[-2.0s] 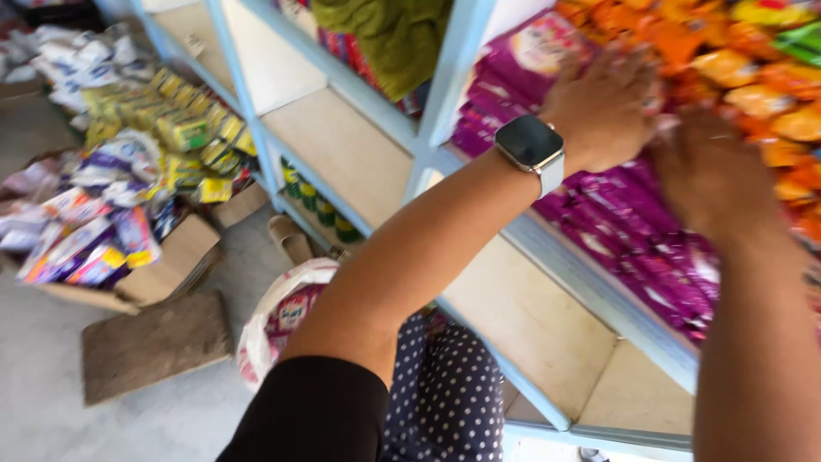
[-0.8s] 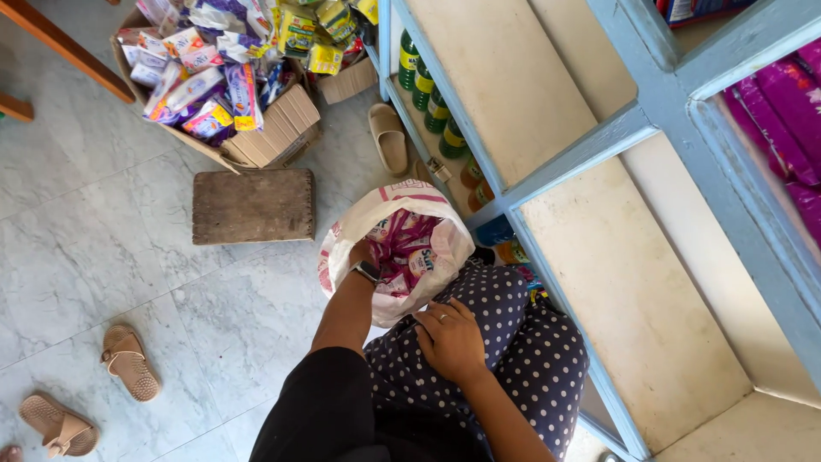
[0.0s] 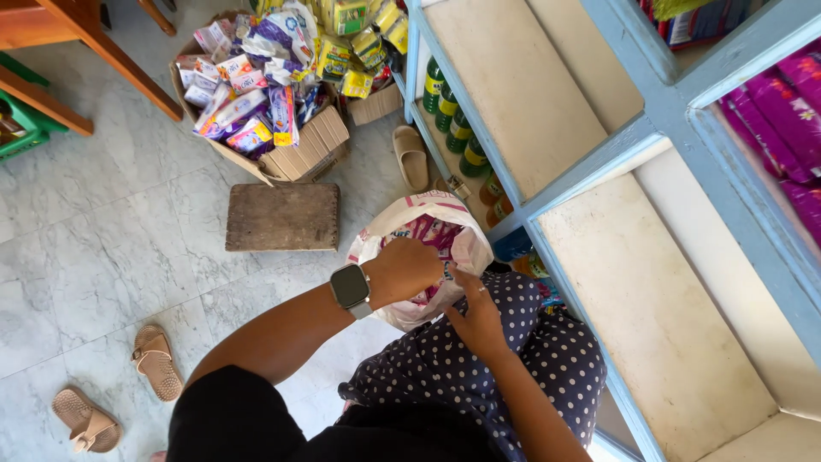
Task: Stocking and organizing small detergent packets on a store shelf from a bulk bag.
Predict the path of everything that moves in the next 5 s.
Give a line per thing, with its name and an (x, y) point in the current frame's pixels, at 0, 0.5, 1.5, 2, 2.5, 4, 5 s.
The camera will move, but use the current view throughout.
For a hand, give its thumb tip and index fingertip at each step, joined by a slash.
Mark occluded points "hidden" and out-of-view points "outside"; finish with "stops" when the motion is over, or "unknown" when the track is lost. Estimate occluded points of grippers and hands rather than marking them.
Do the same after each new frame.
purple Surf detergent packet: hidden (474, 261) (477, 290) (478, 283) (534, 284) (475, 319) outside
left hand: (423, 276)/(421, 273) (459, 203)/(465, 178) (465, 278)/(473, 260) (479, 316)/(486, 269) (519, 316)/(519, 253) (478, 315)/(486, 285) unknown
right hand: (446, 307)/(451, 270) (471, 296)/(469, 275) (515, 283)/(515, 269) (513, 262)/(513, 257) (501, 287)/(466, 279) (479, 322)/(497, 293) unknown

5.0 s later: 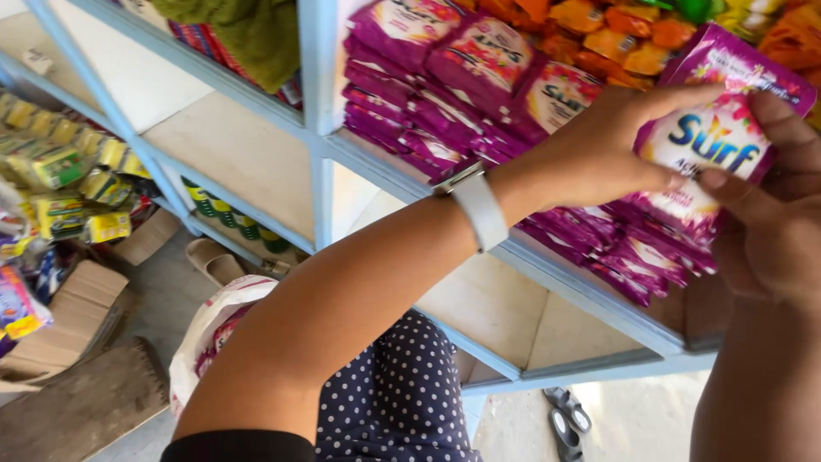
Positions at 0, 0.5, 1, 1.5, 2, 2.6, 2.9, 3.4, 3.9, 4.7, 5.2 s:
purple Surf detergent packet: (712, 139) (699, 168) (689, 170) (679, 172) stops
purple Surf detergent packet: hidden hidden hidden hidden hidden hidden hidden hidden hidden (312, 334) (354, 307)
left hand: (676, 189)/(725, 85) (665, 186)/(692, 132) (676, 120)/(668, 122) (602, 129)/(594, 83) (478, 240)/(489, 189) (279, 343)/(280, 342) (274, 341)/(265, 336) (285, 328)/(267, 326) (272, 314)/(256, 314) (278, 311)/(272, 289) (330, 320)/(327, 293)
right hand: (707, 170)/(742, 105) (697, 189)/(705, 151) (685, 170)/(675, 151) (668, 178)/(661, 149) unknown

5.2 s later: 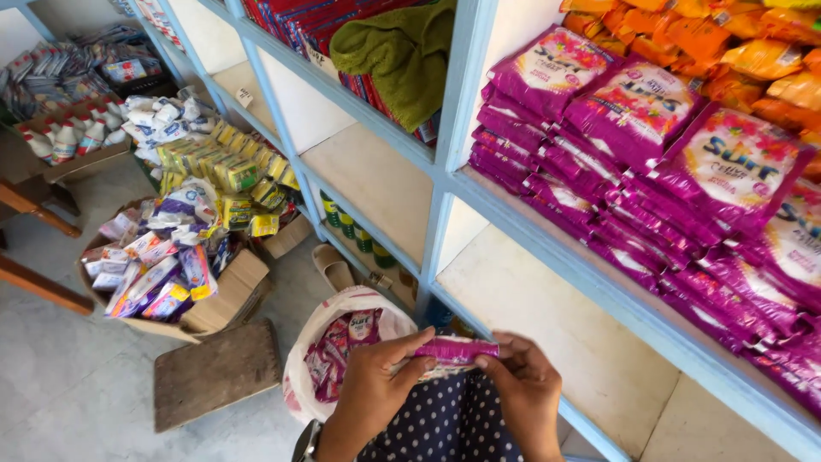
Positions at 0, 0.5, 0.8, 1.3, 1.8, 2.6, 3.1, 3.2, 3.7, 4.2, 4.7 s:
purple Surf detergent packet: (452, 353) (474, 358) (475, 354) (465, 328) (485, 421) (471, 427) (466, 428) (461, 425) (762, 309) outside outside
left hand: (429, 363)/(429, 334) (450, 349)/(449, 339) (458, 348)/(453, 335) (470, 352)/(467, 344) outside (472, 414)/(452, 362) (460, 427)/(466, 394) (456, 424)/(465, 403) (618, 303)/(671, 225) (795, 211)/outside (748, 183)/(750, 161)
right hand: (483, 363)/(497, 346) (508, 360)/(511, 351) (505, 358)/(508, 355) (524, 376)/(500, 381) (508, 402)/(486, 391) (474, 415)/(458, 414) (471, 425)/(467, 417) (464, 426)/(478, 408) (665, 306)/(684, 239) outside (791, 227)/(807, 177)

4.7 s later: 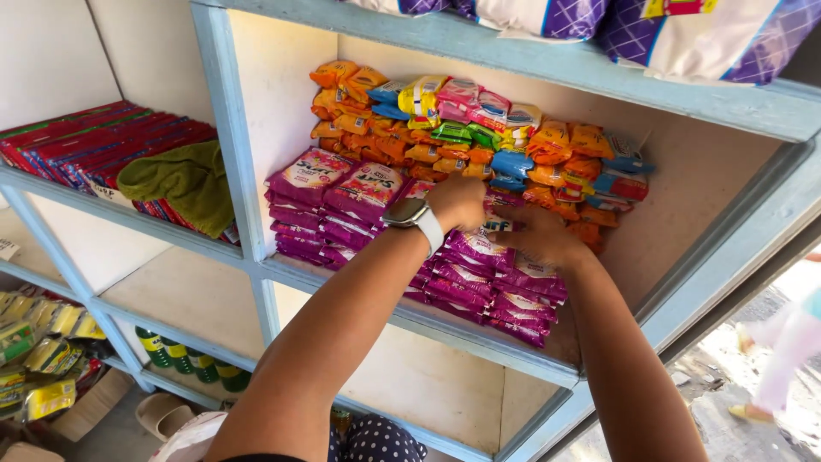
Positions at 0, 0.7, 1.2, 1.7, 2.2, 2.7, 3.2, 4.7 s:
purple Surf detergent packet: (494, 225) (475, 229) stops
left hand: (472, 220)/(471, 207) (463, 203)/(458, 183) (466, 209)/(461, 189) (414, 261)/(415, 239) (252, 430)/(255, 422) outside outside/(263, 460) (293, 427)/(296, 403)
right hand: (493, 241)/(495, 211) (477, 218)/(484, 197) (481, 221)/(484, 199) (411, 261)/(410, 230) (261, 445)/(250, 416) outside outside (341, 424)/(340, 406)

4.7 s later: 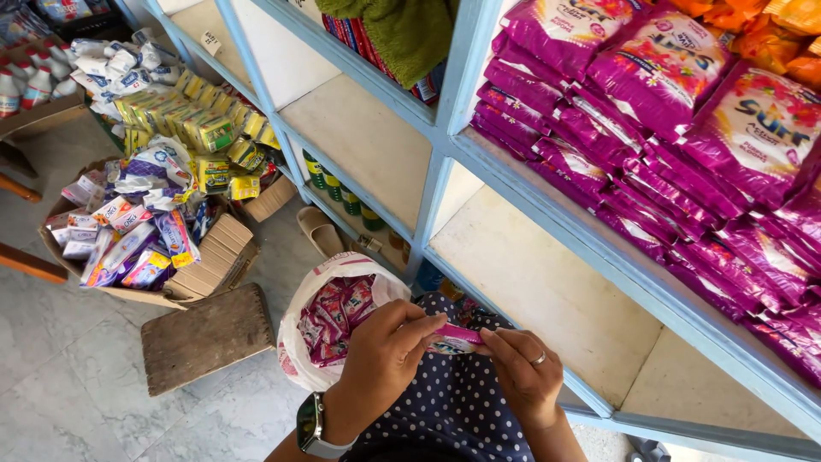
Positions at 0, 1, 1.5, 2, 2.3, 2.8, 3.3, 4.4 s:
purple Surf detergent packet: (452, 339) (503, 387) (476, 396) (468, 368) (450, 369) (455, 351) (584, 128) outside
left hand: (434, 336)/(442, 316) (483, 398)/(496, 360) (474, 381)/(492, 376) (451, 348)/(441, 307) (447, 349)/(428, 314) (456, 371)/(455, 315) (536, 193)/(558, 110) (555, 45)/outside
right hand: (479, 344)/(485, 330) (570, 400)/(545, 354) (532, 365)/(479, 345) (480, 360)/(485, 339) (464, 355)/(489, 328) (463, 360)/(462, 331) (557, 182)/(584, 130) outside

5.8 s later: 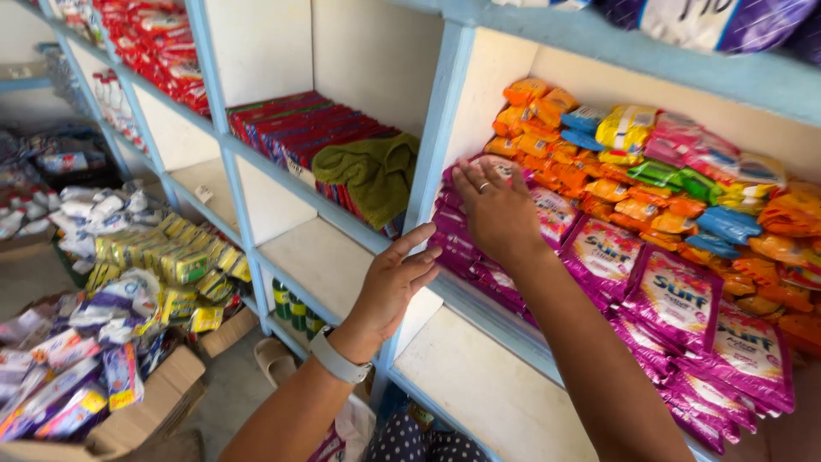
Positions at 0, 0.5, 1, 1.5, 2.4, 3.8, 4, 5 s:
purple Surf detergent packet: hidden hidden hidden hidden hidden (383, 428) (388, 453) (441, 420)
left hand: (428, 260)/(431, 228) (342, 382)/(348, 379) outside (327, 447)/(323, 438) (315, 453)/(313, 455) (360, 421)/(351, 390) (372, 403)/(387, 401) (445, 412)/(446, 386)
right hand: (468, 207)/(456, 169) (370, 434)/(358, 421) outside outside outside/(354, 455) (401, 436)/(403, 408) (407, 461)/(413, 424) outside/(443, 420)

